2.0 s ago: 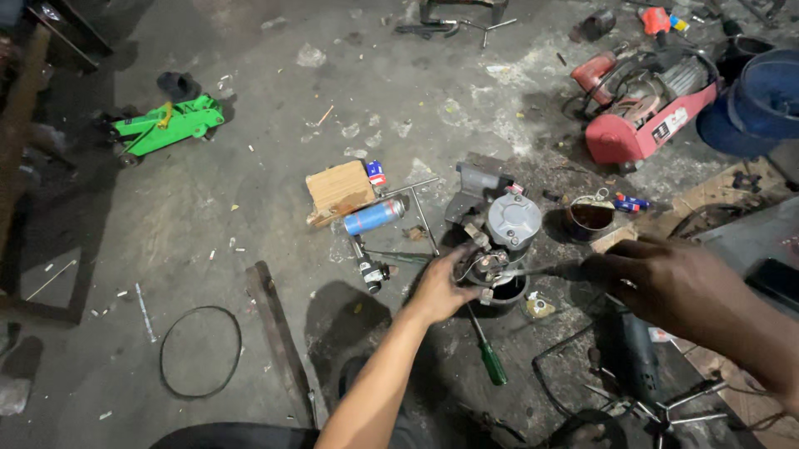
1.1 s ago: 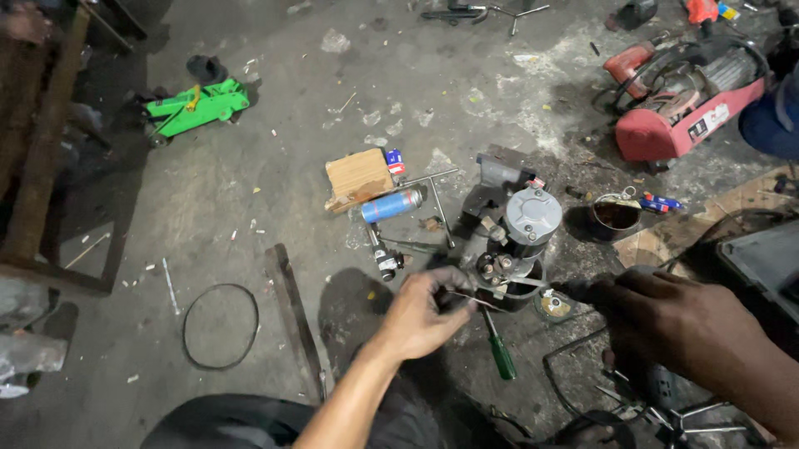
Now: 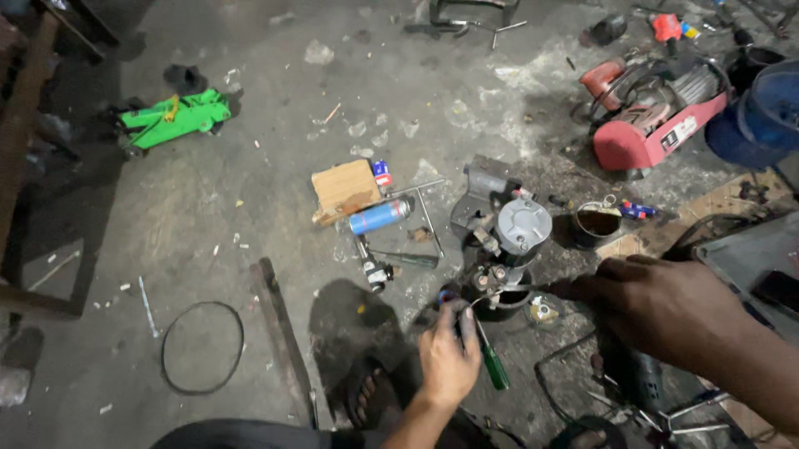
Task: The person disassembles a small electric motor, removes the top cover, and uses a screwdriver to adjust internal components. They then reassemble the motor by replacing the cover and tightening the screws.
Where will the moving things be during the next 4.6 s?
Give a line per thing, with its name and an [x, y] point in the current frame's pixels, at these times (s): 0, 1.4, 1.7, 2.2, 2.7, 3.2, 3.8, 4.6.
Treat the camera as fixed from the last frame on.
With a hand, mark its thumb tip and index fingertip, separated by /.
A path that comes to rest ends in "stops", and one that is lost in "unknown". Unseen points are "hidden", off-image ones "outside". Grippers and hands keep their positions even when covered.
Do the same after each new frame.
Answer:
right hand: [605, 320]/[576, 291] [596, 315]/[580, 291] [589, 304]/[562, 278] [603, 328]/[586, 295] [594, 325]/[575, 293] [592, 347]/[576, 286] [597, 319]/[574, 290] [598, 324]/[575, 292]

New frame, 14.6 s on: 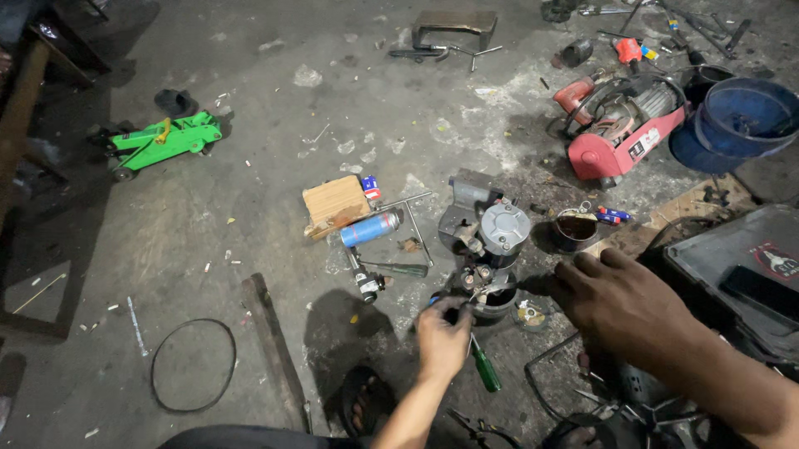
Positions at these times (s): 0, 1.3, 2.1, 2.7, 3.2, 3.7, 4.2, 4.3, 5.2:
left hand: [466, 309]/[465, 302] [470, 317]/[469, 313] [456, 307]/[454, 307] [455, 308]/[450, 311] [466, 311]/[458, 314] [473, 312]/[465, 309] [474, 311]/[468, 309] [474, 310]/[468, 308] [464, 313]/[461, 301]
right hand: [582, 317]/[549, 277] [580, 309]/[551, 279] [578, 317]/[556, 288] [582, 324]/[557, 290] [585, 347]/[554, 288] [582, 320]/[556, 288] [585, 325]/[559, 291] [586, 322]/[562, 292] [583, 311]/[558, 284]

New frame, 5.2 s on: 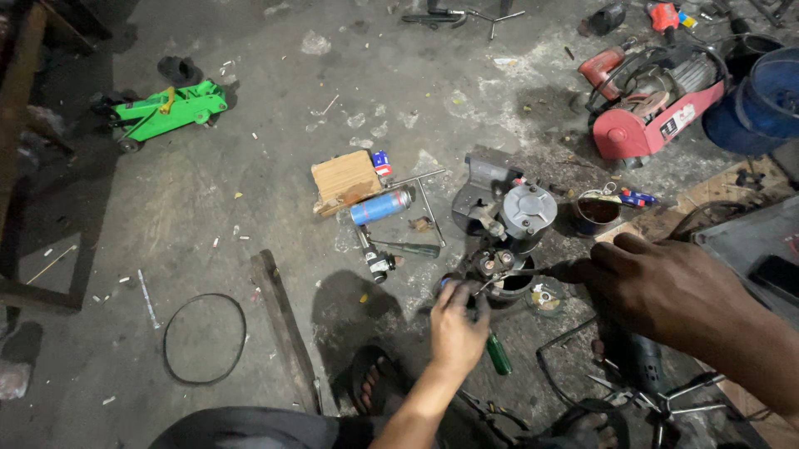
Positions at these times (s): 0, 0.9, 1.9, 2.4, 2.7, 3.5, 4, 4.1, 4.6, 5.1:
right hand: [610, 301]/[584, 271] [616, 305]/[580, 267] [624, 270]/[566, 239] [606, 341]/[575, 266] [604, 346]/[578, 270] [612, 313]/[577, 265] [610, 336]/[580, 270] [610, 338]/[574, 268] [610, 314]/[582, 282] [613, 315]/[579, 271]

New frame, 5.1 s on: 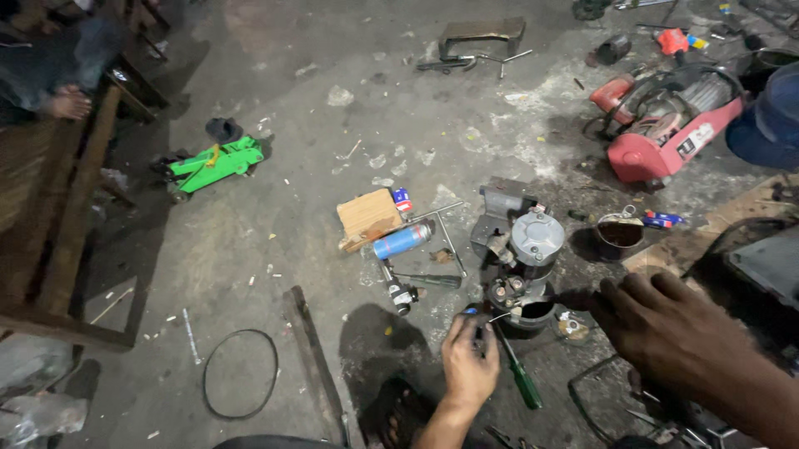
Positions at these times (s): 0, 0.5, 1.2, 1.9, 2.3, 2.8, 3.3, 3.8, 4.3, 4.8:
soldering iron with dark handle: [576, 299] [578, 300] [578, 297] [572, 291] [573, 292] [574, 293] [575, 293] [573, 281] stops
piece of solder wire: [497, 318] [492, 315] [493, 314] [502, 310] [508, 310] stops
left hand: [486, 326]/[486, 316] [479, 327]/[481, 318] [482, 324]/[481, 318] [496, 323]/[491, 315] [505, 324]/[500, 317] stops
right hand: [632, 340]/[592, 295] [632, 334]/[599, 300] [634, 337]/[596, 291] [627, 332]/[588, 287] [632, 331]/[585, 288] [629, 335]/[588, 292] [631, 337]/[592, 289] [644, 297]/[594, 265] [628, 294]/[569, 264] [631, 301]/[580, 268]

